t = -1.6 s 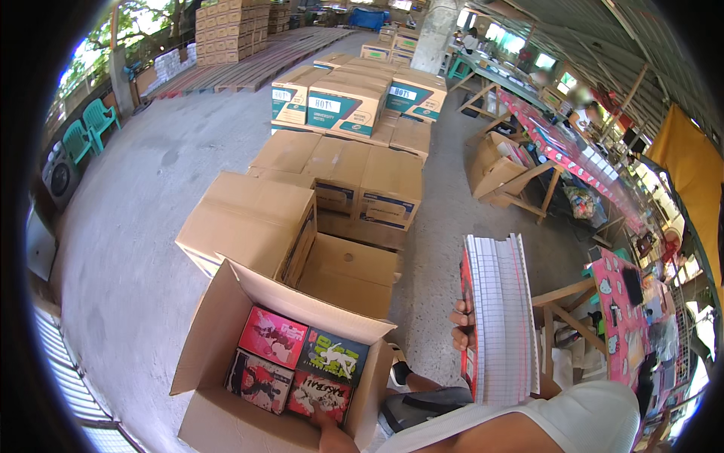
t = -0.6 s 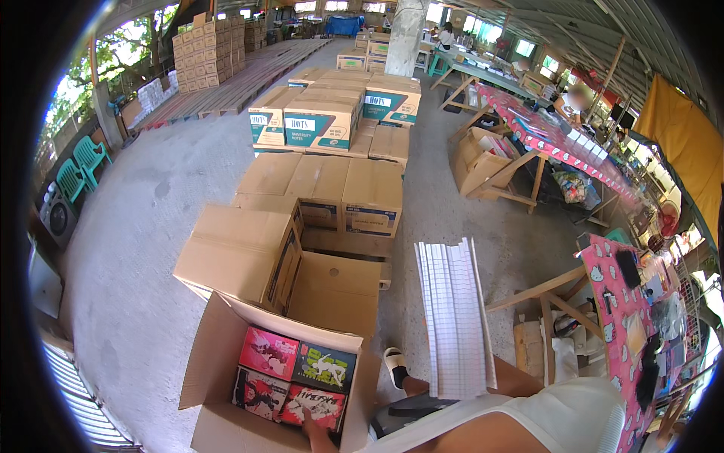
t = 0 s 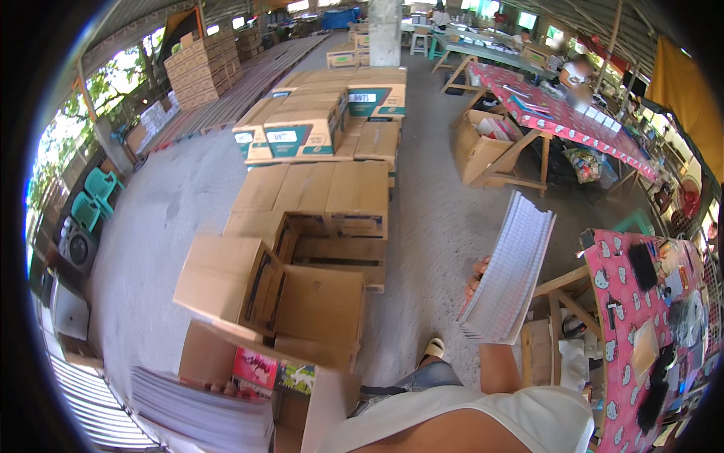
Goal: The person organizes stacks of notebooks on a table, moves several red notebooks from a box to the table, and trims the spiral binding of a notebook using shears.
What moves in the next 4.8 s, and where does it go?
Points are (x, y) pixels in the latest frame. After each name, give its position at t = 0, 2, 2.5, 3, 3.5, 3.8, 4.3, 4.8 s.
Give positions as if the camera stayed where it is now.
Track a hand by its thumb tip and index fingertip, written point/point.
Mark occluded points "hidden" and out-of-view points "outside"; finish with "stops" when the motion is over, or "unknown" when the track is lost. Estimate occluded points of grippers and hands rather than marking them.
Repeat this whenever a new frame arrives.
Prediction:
stack of red Baseball notebooks: (507, 270) (667, 220) (654, 189) (658, 181) (668, 192) (682, 227) (690, 274) (686, 272)
stack of red Baseball notebooks: (204, 410) (629, 160) (685, 222) (679, 294) (684, 275) (682, 264) stops
red Baseball notebook: hidden hidden hidden hidden hidden hidden (696, 262) (689, 283)
left hand: (201, 389)/(208, 375) (630, 153)/(636, 159) (685, 211)/(687, 222) (685, 287)/(673, 292) (688, 271)/(682, 282) (692, 226)/(692, 253) (699, 274)/(695, 280) (698, 275)/(701, 284)
right hand: (512, 280)/(490, 255) (662, 197)/(667, 210) (654, 177)/(652, 180) (658, 177)/(657, 175) (669, 184)/(668, 184) (679, 211)/(682, 219) (691, 252)/(686, 254) (690, 280)/(689, 286)

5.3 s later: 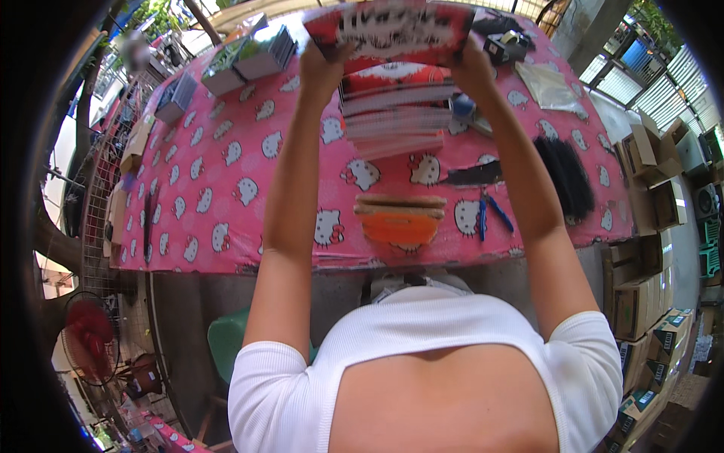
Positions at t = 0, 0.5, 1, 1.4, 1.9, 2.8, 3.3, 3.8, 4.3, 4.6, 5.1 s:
red Baseball notebook: (388, 32) (391, 43) (416, 202) (407, 198) (404, 196) (399, 206) (399, 202) (401, 197) stops
blue slide sandal: (471, 114) (471, 114) (471, 114) (471, 114) (471, 114) (471, 114) (471, 114) (471, 114) (471, 114) (470, 106) (468, 174)
left hand: (354, 47)/(336, 37) (357, 52)/(334, 34) (375, 211)/(353, 179) (391, 215)/(333, 185) (452, 196)/(448, 181) (447, 215)/(454, 205) (453, 211)/(453, 200) (445, 202)/(441, 187) (447, 200)/(442, 192) stops
right hand: (442, 54)/(451, 35) (439, 70)/(455, 57) (450, 229)/(453, 205) (506, 162)/(516, 153) (484, 192)/(479, 178) (477, 209)/(469, 198) (476, 207)/(470, 194) (471, 195)/(472, 184) (460, 199)/(466, 186) (479, 131)/(479, 119) (480, 178)/(475, 161)

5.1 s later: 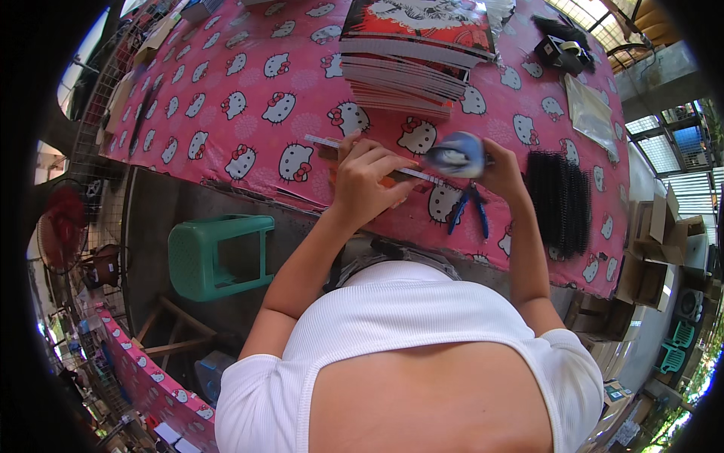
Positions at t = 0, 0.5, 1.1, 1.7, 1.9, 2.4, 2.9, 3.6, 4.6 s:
red Baseball notebook: (376, 161) (375, 156) (381, 155) (389, 155) (381, 154) (386, 162) (349, 150) (354, 155) (277, 134)
red Baseball notebook: (419, 16) (419, 16) (419, 16) (419, 16) (419, 16) (419, 16) (419, 16) (419, 16) (375, 112)
blue slide sandal: (457, 156) (453, 131) (403, 135) (373, 128) (362, 123) (370, 130) (404, 124) stops
blue-handled shears: (469, 208) (469, 208) (469, 208) (469, 208) (469, 208) (469, 208) (471, 214) (415, 238) (488, 210)
black spiral coil: (455, 187) (437, 177) (424, 163) (405, 152) (390, 152) (392, 156) (395, 167) (400, 171) hidden
left hand: (414, 180)/(409, 165) (407, 167)/(391, 148) (381, 163)/(369, 145) (355, 151)/(341, 132) (334, 139)/(326, 126) (332, 139)/(327, 124) (383, 198)/(372, 188) (377, 199)/(377, 193) (316, 103)/(320, 104)
right hand: (468, 166)/(471, 146) (458, 155)/(450, 128) (437, 160)/(425, 130) (408, 142)/(397, 109) (394, 138)/(385, 110) (417, 145)/(422, 115) (463, 221)/(472, 201) (415, 225)/(410, 218) (376, 170)/(357, 153)

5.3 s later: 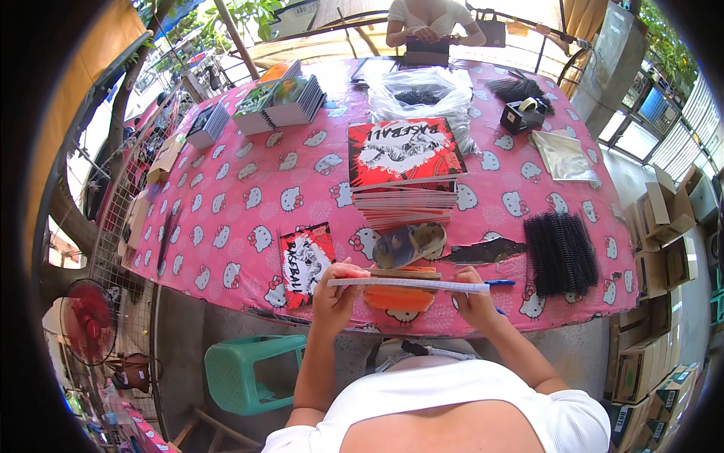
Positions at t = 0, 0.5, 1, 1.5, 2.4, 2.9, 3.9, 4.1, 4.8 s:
red Baseball notebook: (407, 284) (405, 288) (406, 274) (405, 274) stops
left hand: (362, 281)/(357, 274) (355, 273)/(351, 267) (369, 280)/(347, 247) (382, 293)/(323, 243) (450, 285)/(448, 277) (452, 283)/(444, 280) (454, 278)/(445, 275) (448, 283)/(446, 277) (442, 283)/(445, 271)
right hand: (452, 288)/(454, 282) (452, 286)/(451, 282) (446, 293)/(445, 282) (510, 234)/(521, 224) (462, 272)/(463, 268) (460, 277)/(461, 270) stops

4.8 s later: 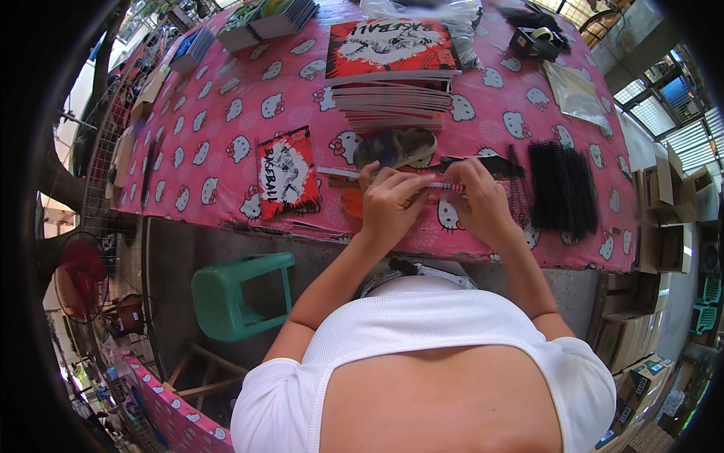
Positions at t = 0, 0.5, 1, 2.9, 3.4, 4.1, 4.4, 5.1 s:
blue slide sandal: (396, 148) (396, 148) (503, 152) (385, 131) (386, 143) hidden hidden (387, 140)
black spiral coil: (462, 188) (447, 191) (452, 199) (378, 168) stops
left hand: (426, 192)/(429, 178) (423, 198)/(421, 176) (413, 193)/(403, 183) (334, 165)/(333, 147) (311, 198)/(298, 179) (259, 297)/(257, 293) (306, 311)/(304, 313) (365, 343)/(366, 348)
right hand: (448, 191)/(450, 178) (441, 191)/(438, 178) (449, 171)/(445, 149) (392, 154)/(377, 127) (425, 147)/(424, 130) (330, 241)/(323, 232) (324, 245)/(317, 238) (338, 242)/(332, 236)

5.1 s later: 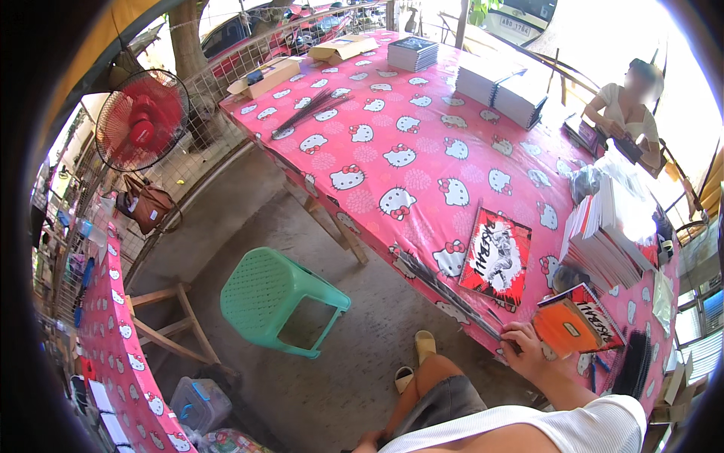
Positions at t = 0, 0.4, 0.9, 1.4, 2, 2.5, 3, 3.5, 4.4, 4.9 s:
red Baseball notebook: (588, 317) (588, 317) (588, 317) (588, 317) (588, 317) (588, 317) (633, 302) (593, 320) (620, 304) (531, 272)
blue-handled shears: (596, 368) (596, 368) (596, 368) (596, 368) (596, 368) (596, 368) (587, 371) (627, 369) (614, 359) (615, 363)
black spiral coil: (606, 314) (606, 314) (606, 314) (606, 314) (606, 314) (606, 314) (646, 307) (614, 339) (635, 308) hidden
left hand: (383, 426)/(376, 429) (383, 428)/(378, 430) (402, 415)/(399, 415) (391, 433)/(391, 431) (440, 376)/(439, 380) (561, 272)/(560, 262) (628, 279)/(629, 262) (602, 360)/(608, 351) (609, 303)/(610, 290) (561, 231)/(553, 190)
right hand: (504, 344)/(505, 337) (506, 344)/(507, 337) (507, 344)/(508, 337) (507, 344)/(509, 336) (502, 339)/(506, 334) (590, 372)/(609, 359) (579, 380)/(595, 362) (611, 383)/(622, 362) (598, 365)/(601, 353) (630, 252)/(639, 237)

